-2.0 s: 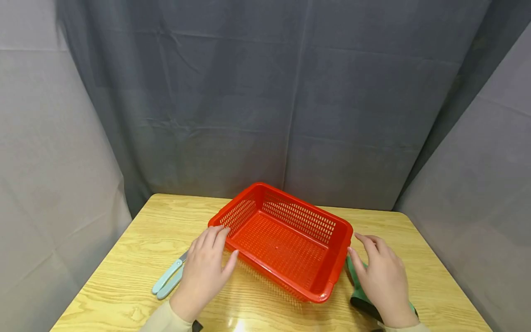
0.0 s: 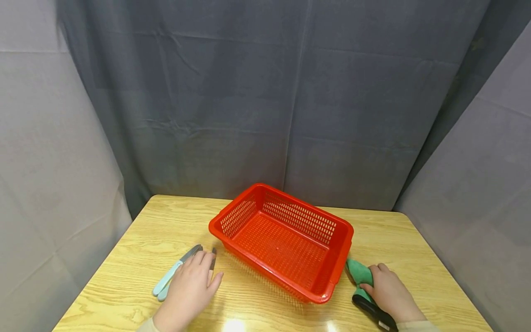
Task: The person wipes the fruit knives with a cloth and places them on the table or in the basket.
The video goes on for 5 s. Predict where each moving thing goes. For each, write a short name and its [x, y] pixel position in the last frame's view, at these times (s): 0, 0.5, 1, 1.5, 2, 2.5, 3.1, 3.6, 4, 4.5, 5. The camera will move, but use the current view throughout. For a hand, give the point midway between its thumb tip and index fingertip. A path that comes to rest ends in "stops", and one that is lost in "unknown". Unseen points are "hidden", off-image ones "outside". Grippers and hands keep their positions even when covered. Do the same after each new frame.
green cloth with black trim: [363, 285] [364, 284] [370, 279] [377, 264] [378, 260] [378, 260] [375, 259] [375, 259] [374, 257] [374, 254] [371, 249]
cream-handled fruit knife: [212, 268] [212, 268] [212, 268] [212, 268] [212, 268] [212, 268] [211, 271] [202, 263] [199, 238] [208, 229] [212, 224]
left hand: [229, 263] [224, 265] [221, 268] [221, 276] [220, 283] [222, 285] [218, 284] [209, 276] [204, 253] [213, 242] [215, 236]
right hand: [368, 275] [372, 274] [378, 266] [388, 249] [391, 244] [390, 245] [387, 244] [386, 242] [386, 239] [386, 237] [383, 231]

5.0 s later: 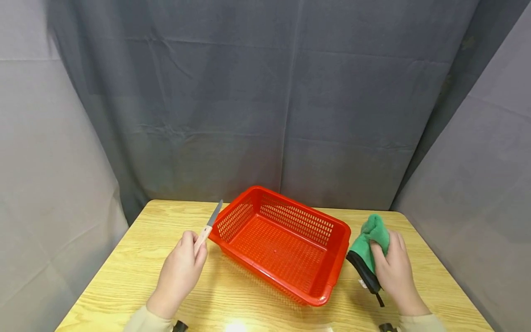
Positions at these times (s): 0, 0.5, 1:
green cloth with black trim: [368, 250] [351, 244] [334, 247]
cream-handled fruit knife: [207, 229] [215, 227] [227, 231]
left hand: [211, 241] [219, 238] [231, 242]
right hand: [379, 232] [364, 228] [347, 229]

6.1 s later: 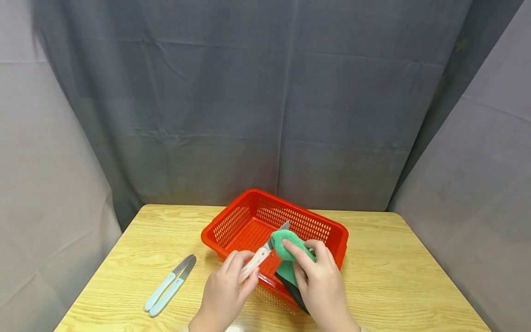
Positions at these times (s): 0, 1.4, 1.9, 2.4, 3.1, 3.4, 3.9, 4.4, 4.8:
green cloth with black trim: [289, 259] [302, 251] [291, 259] [288, 262] [299, 254] [303, 251] [292, 258] [285, 262] [285, 263]
right hand: [297, 249] [310, 240] [295, 250] [292, 253] [305, 244] [310, 241] [299, 248] [291, 255] [290, 254]

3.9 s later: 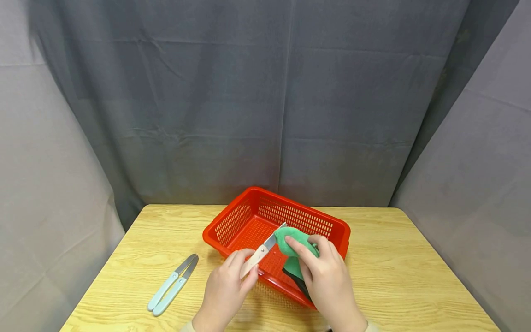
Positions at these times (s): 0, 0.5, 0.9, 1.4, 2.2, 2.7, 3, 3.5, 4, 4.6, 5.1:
green cloth with black trim: [294, 255] [287, 260] [287, 261] [295, 254] [300, 250] [301, 249] [302, 249] [301, 249] [300, 249] stops

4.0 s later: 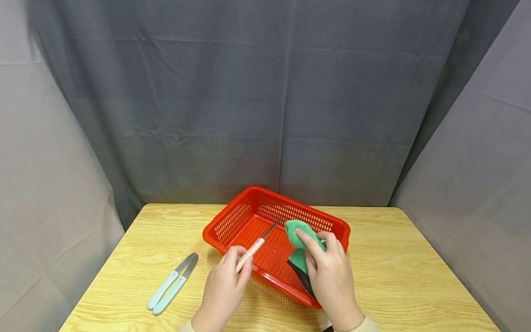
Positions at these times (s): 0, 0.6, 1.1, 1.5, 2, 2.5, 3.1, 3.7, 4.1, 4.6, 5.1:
green cloth with black trim: [300, 249] [298, 250] [297, 250] [294, 253] [288, 259] [288, 258] [295, 253] stops
right hand: [308, 239] [306, 239] [306, 240] [302, 243] [293, 250] [294, 249] [302, 243] stops

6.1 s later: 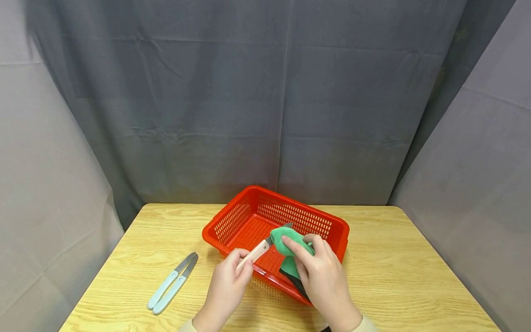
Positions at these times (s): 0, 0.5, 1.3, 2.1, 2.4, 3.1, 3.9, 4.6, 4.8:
green cloth with black trim: [289, 255] [284, 261] [296, 252] [310, 243] [305, 245] [288, 258] [299, 250] [305, 246] [306, 246]
right hand: [295, 246] [288, 252] [303, 241] [318, 232] [313, 234] [294, 248] [306, 240] [312, 235] [313, 235]

